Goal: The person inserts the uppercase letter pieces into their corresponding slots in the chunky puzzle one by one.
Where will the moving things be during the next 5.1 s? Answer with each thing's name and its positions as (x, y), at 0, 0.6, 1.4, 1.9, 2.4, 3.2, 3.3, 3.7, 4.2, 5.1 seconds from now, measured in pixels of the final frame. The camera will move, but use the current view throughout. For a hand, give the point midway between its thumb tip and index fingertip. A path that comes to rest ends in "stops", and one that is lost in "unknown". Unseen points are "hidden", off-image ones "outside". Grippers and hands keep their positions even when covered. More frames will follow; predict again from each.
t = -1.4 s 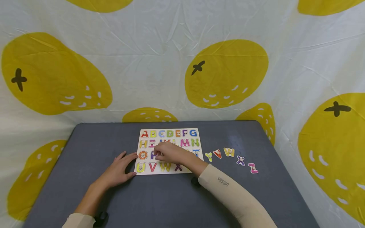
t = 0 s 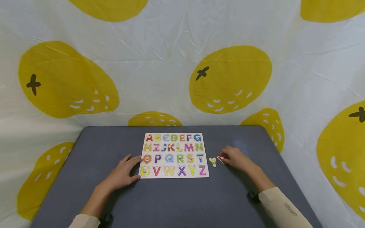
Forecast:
red letter V piece: (221, 159) (221, 159) (204, 157) (183, 160) (165, 167) (156, 170) stops
right hand: (226, 160) (226, 159) (208, 157) (186, 160) (168, 167) (159, 170) (159, 170) (159, 170) (160, 170) (181, 164)

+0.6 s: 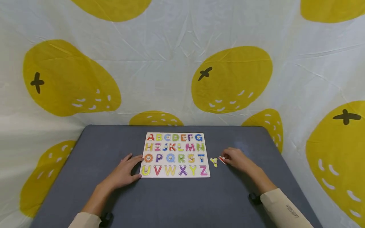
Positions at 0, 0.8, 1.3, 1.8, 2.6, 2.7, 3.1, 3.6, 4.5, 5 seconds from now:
red letter V piece: (222, 160) (206, 157) (184, 160) (166, 167) (157, 170) stops
right hand: (227, 160) (209, 157) (188, 160) (169, 167) (160, 170) (160, 170) (161, 169) (161, 169) (182, 164) (211, 156)

